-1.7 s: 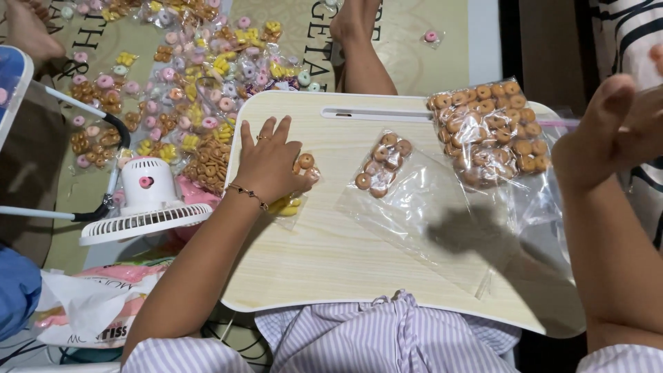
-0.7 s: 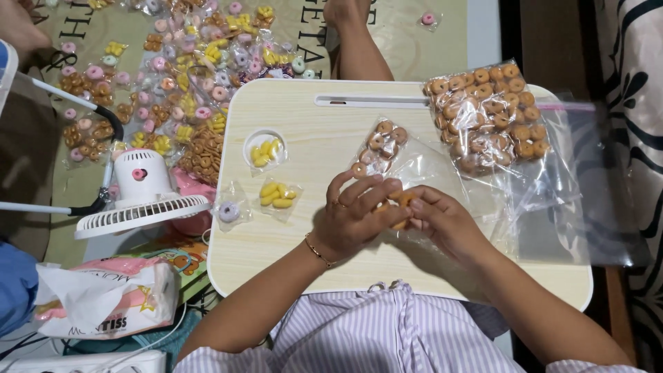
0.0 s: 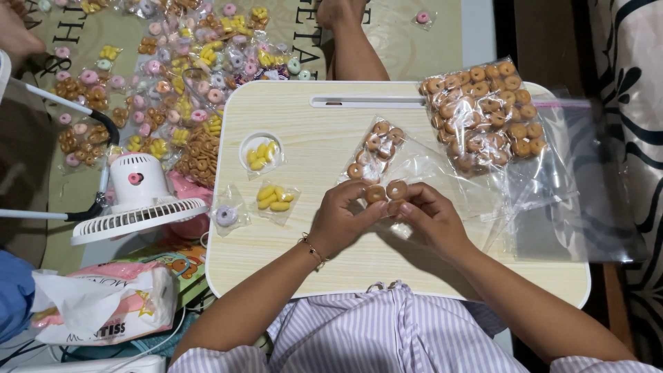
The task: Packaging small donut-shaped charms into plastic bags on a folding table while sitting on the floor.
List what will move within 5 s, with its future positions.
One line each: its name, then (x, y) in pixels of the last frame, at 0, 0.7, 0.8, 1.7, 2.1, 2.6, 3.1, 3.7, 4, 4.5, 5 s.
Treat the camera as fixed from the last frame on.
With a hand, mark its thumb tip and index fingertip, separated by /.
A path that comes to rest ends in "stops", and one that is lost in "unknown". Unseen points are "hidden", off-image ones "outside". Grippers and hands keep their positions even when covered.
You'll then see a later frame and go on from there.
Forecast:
right hand: (402, 205)/(397, 197) (411, 200)/(432, 154) (414, 201)/(426, 169) (400, 204)/(397, 196) (410, 198)/(406, 194) (411, 200)/(410, 199) (405, 204)/(403, 198) (410, 202)/(406, 196) (411, 198)/(407, 194) stops

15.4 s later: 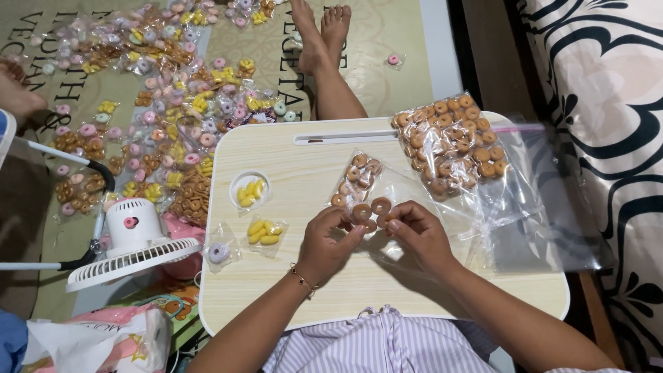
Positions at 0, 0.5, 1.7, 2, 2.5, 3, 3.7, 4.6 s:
small packet of four brown donut charms: (372, 214) (374, 213) (374, 212) (375, 212) (388, 206) (536, 205) (507, 244) (413, 246)
large clear bag partly filled with donut charms: (399, 204) (399, 204) (399, 204) (399, 204) (399, 204) (399, 204) (393, 209) (392, 223)
left hand: (366, 226)/(359, 227) (365, 227)/(359, 227) (365, 225)/(358, 228) (365, 226)/(356, 229) (369, 234)/(363, 223) (431, 268)/(435, 246) (428, 250)/(427, 249) (335, 232)/(333, 203)
right hand: (390, 222)/(389, 217) (392, 223)/(390, 217) (392, 220)/(391, 214) (391, 220)/(390, 213) (407, 212)/(407, 204) (554, 226)/(562, 215) (530, 237)/(538, 220) (421, 272)/(417, 246)

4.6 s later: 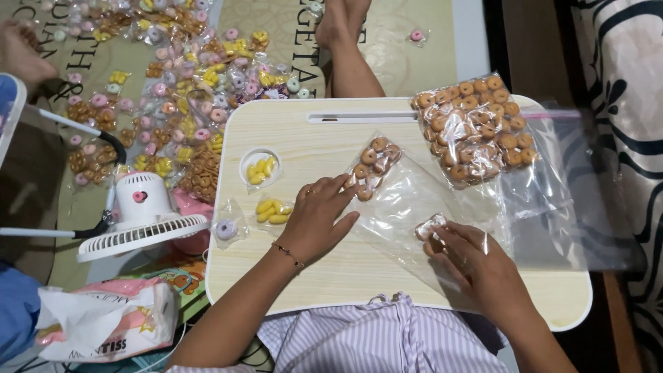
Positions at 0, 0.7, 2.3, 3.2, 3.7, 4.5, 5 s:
small packet of four brown donut charms: (433, 234) (400, 225) hidden (406, 210) (411, 212) (355, 153) (416, 205)
large clear bag partly filled with donut charms: (412, 210) (398, 187) stops
left hand: (354, 215)/(354, 185) (273, 185)/(259, 147) (185, 133)/(174, 134) (210, 174)/(196, 171) (170, 91)/(164, 88) (212, 58)/(217, 62) (216, 125)/(195, 117)
right hand: (440, 262)/(438, 235) (454, 246)/(449, 223) unknown

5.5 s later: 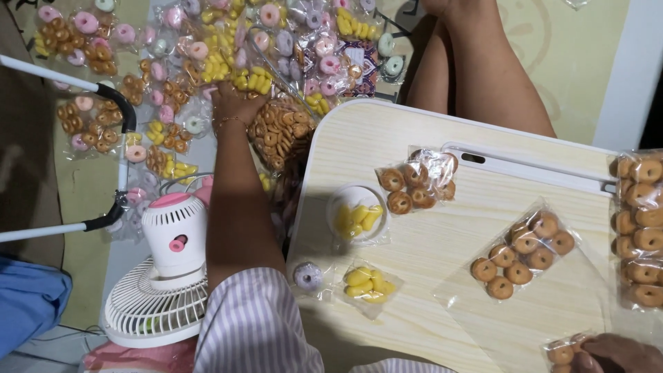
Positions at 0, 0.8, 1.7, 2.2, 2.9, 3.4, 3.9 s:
small packet of four brown donut charms: (567, 354) (556, 350) outside outside outside outside outside
small packet of brown pretzel charms: hidden (207, 65) outside stops
left hand: (264, 98)/(233, 86) (195, 54)/(203, 46) (366, 272)/(355, 217) (314, 320)/(281, 282) (444, 341)/(438, 302) (527, 354)/(550, 319) (549, 372)/(571, 363)
right hand: (577, 351)/(585, 351) (568, 337)/(562, 339) outside/(602, 362) outside outside outside outside/(589, 352)

